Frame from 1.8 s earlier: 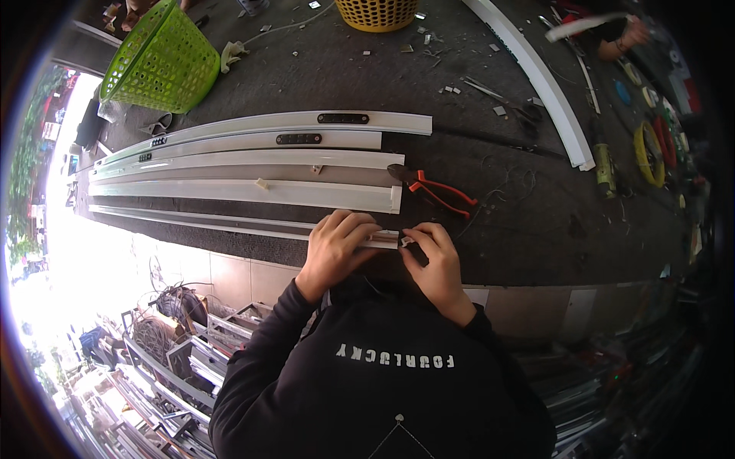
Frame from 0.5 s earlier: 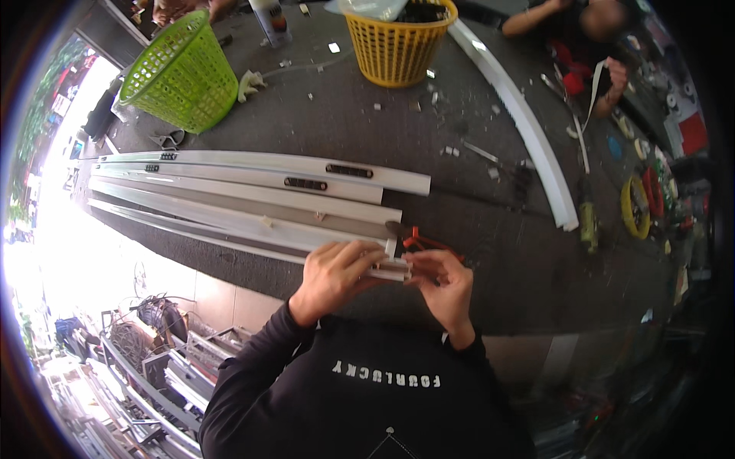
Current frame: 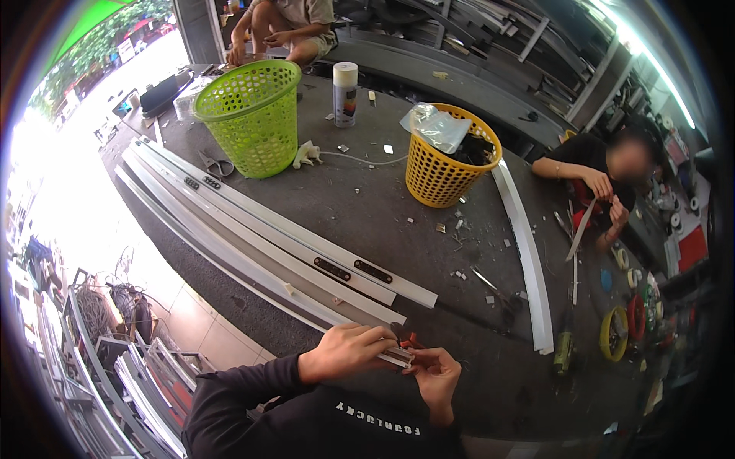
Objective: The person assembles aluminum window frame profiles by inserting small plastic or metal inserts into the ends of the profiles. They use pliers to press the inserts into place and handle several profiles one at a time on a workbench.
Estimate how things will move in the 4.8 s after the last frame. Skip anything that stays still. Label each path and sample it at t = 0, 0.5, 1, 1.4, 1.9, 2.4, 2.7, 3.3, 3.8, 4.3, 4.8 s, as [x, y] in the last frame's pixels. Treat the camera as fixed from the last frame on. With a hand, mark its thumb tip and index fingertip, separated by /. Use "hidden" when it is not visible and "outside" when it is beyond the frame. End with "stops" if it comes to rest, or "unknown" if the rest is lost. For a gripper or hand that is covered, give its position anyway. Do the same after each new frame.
narrow white aluminum profile: [235, 277] [227, 286] [222, 293] [215, 275] [208, 277] [214, 271] [214, 265] [217, 262] [207, 260] [210, 275] [251, 301]
orange and black pliers: [411, 342] [411, 342] [411, 342] [411, 342] [411, 342] [431, 336] [481, 337] [444, 432] [405, 423] [455, 402] [527, 409]
small white plastic insert: [409, 360] [403, 380] [407, 382] [412, 377] [416, 363] [414, 366] [416, 370] [415, 372] [411, 370] [407, 367] [402, 363]
left hand: [387, 362]/[395, 342] [391, 384]/[378, 359] [389, 395]/[375, 369] [392, 389]/[383, 361] [396, 379]/[389, 350] [392, 376]/[394, 356] [394, 378]/[397, 363] [390, 378]/[394, 364] [386, 382]/[401, 373] [370, 380]/[393, 374] [392, 379]/[389, 358]
right hand: [407, 362]/[412, 350] [396, 383]/[399, 355] [401, 386]/[400, 368] [406, 381]/[404, 357] [417, 340]/[442, 316] [433, 346]/[446, 328] [476, 342]/[496, 330] [477, 427]/[471, 418] [426, 415]/[417, 403] [444, 405]/[437, 394] [480, 407]/[507, 385]

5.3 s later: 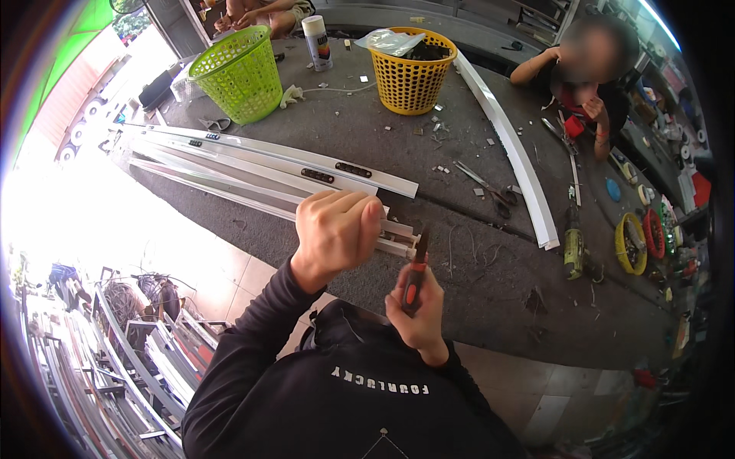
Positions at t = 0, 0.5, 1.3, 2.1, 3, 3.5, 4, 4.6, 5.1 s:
narrow white aluminum profile: [235, 197] [240, 201] [231, 206] [229, 201] [135, 166] stops
orange and black pliers: [416, 275] [438, 296] [500, 301] [439, 274] [528, 275] [518, 267] [462, 230] [167, 228] [151, 159]
small white plastic insert: [413, 247] [419, 254] [405, 263] [411, 257] [400, 285] [400, 285] [400, 285] hidden hidden
left hand: [377, 200]/[371, 217] [377, 212]/[371, 231] [370, 221]/[367, 239] [391, 283]/[385, 250] [285, 187]/[274, 183] [326, 199]/[315, 206] [240, 241]/[240, 244] [181, 286]/[182, 292] [119, 216]/[127, 222]
right hand: [400, 295]/[417, 272] [412, 308]/[432, 296] [435, 302]/[451, 289] [408, 305]/[417, 257] [513, 277]/[525, 261] [501, 272]/[509, 257] [445, 233]/[457, 216] [175, 246]/[179, 227] [154, 174]/[160, 161]

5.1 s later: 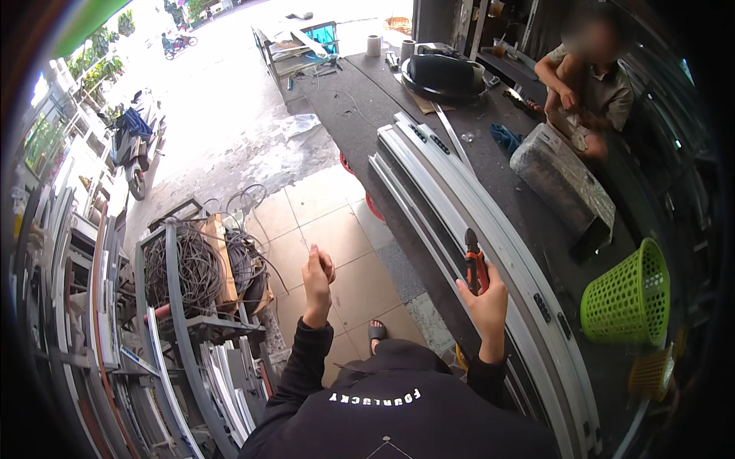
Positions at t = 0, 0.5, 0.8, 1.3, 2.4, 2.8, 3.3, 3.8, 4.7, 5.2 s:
orange and black pliers: [475, 263] [458, 200] [453, 201] [443, 176] stops
thin gray cord: hidden hidden hidden hidden hidden hidden hidden [374, 172] [397, 143] [425, 162]
left hand: [312, 247]/[327, 271] [440, 166]/[426, 168] [429, 175]/[426, 171] [384, 137]/[386, 132] [338, 110]/[349, 121] [313, 89]/[323, 89] [308, 102]/[318, 108] [372, 158]/[392, 158] [394, 95]/[392, 101] [410, 140]/[415, 140]
right hand: [460, 285]/[477, 268] [442, 207]/[465, 196] [438, 199]/[460, 192] [413, 157]/[432, 153] [308, 139]/[309, 132] [403, 349]/[397, 348] outside [371, 184]/[363, 191] [402, 248]/[391, 264] [423, 157]/[408, 169]

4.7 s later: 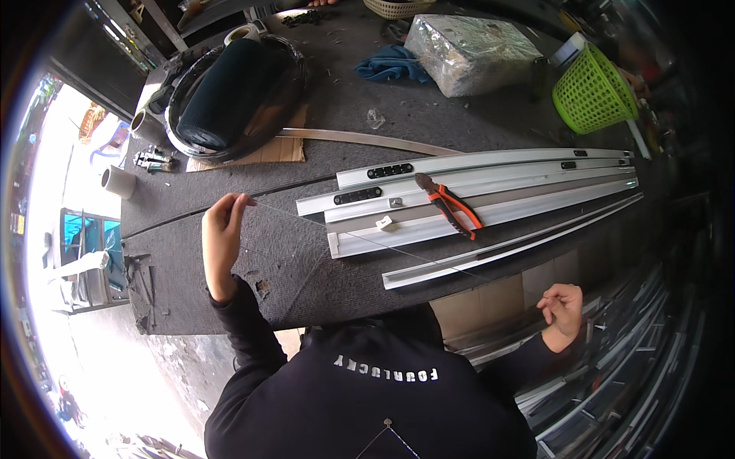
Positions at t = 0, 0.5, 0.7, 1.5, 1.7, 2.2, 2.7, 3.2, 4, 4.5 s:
small white plastic insert: [385, 223] [385, 223] [384, 223] [380, 226] [381, 227] [393, 245] hidden hidden hidden hidden
small square metal insert: [395, 202] [395, 202] [395, 202] [395, 202] [395, 202] [395, 202] [395, 202] [403, 223] [408, 238] [398, 216]
thin gray cord: [390, 248] [575, 277] [451, 235] [399, 239] [398, 239] [402, 236] [405, 232] [413, 241] [405, 228] [400, 221]
left hand: [246, 199]/[251, 204] [359, 212]/[356, 203] [389, 230]/[385, 220] [366, 225]/[383, 206] [368, 226]/[386, 207] [387, 245]/[386, 243] [397, 217]/[391, 194] [392, 217]/[406, 222] [397, 233]/[408, 232] [394, 227]/[398, 216]
right hand: [552, 298]/[544, 305] [584, 283]/[554, 292] [463, 249]/[461, 239] [408, 254]/[417, 253] [406, 254]/[415, 254] [399, 250]/[399, 243] [410, 239]/[404, 247] [415, 243]/[420, 255] [410, 240]/[412, 250] [399, 235]/[401, 226]

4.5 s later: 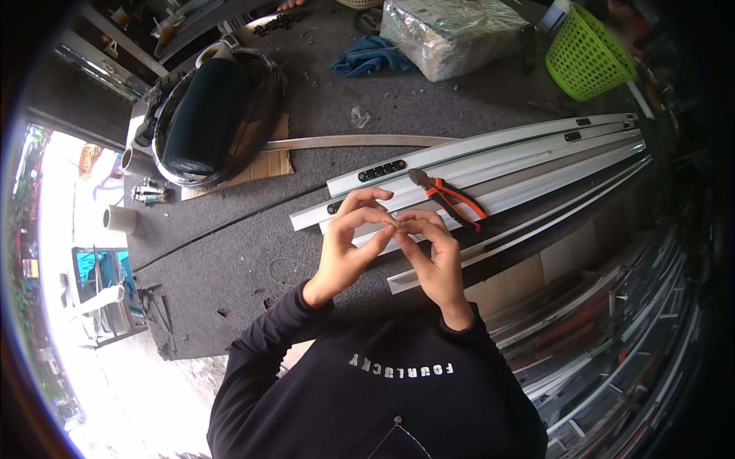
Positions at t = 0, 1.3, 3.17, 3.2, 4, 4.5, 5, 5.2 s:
thin gray cord: [396, 224] [412, 227] [385, 232] [384, 231] [402, 240] stops
left hand: [390, 231]/[394, 219] [383, 226]/[410, 227] [380, 221]/[385, 224] [380, 222]/[385, 225] [383, 265]/[397, 258] [391, 236]/[406, 227] [393, 236]/[397, 234] [378, 219]/[386, 223]
right hand: [397, 239]/[398, 229] [416, 236]/[419, 230] [405, 244]/[407, 235] [406, 242]/[409, 231] [405, 246]/[404, 256] [408, 245]/[409, 253] [407, 245]/[409, 249] [413, 245]/[413, 246]

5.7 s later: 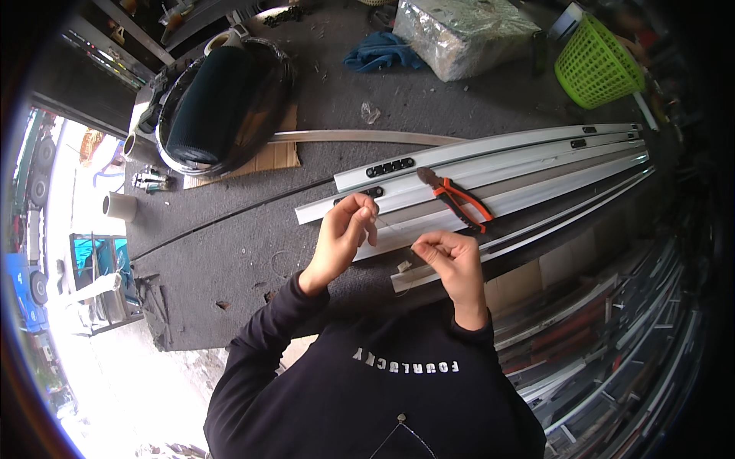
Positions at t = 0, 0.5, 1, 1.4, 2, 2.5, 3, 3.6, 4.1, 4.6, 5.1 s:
thin gray cord: [394, 233] [386, 234] hidden hidden hidden hidden hidden [379, 246] [378, 238] stops
left hand: [369, 210]/[374, 217] [380, 228]/[383, 227] [384, 255]/[388, 248] [360, 225]/[370, 236] [383, 256]/[383, 247] [385, 254]/[390, 241] [387, 266]/[385, 256] [378, 241]/[373, 236] [363, 218]/[357, 215] [360, 220]/[379, 197] [367, 220]/[376, 224]
right hand: [415, 248]/[414, 248] [391, 246]/[396, 238] [391, 237]/[382, 244] [389, 240]/[386, 242] [386, 258]/[376, 259] [389, 255]/[382, 255] [387, 266]/[377, 266] [388, 258]/[377, 250] [391, 248]/[384, 249] [386, 237]/[378, 234] [390, 243]/[385, 246]

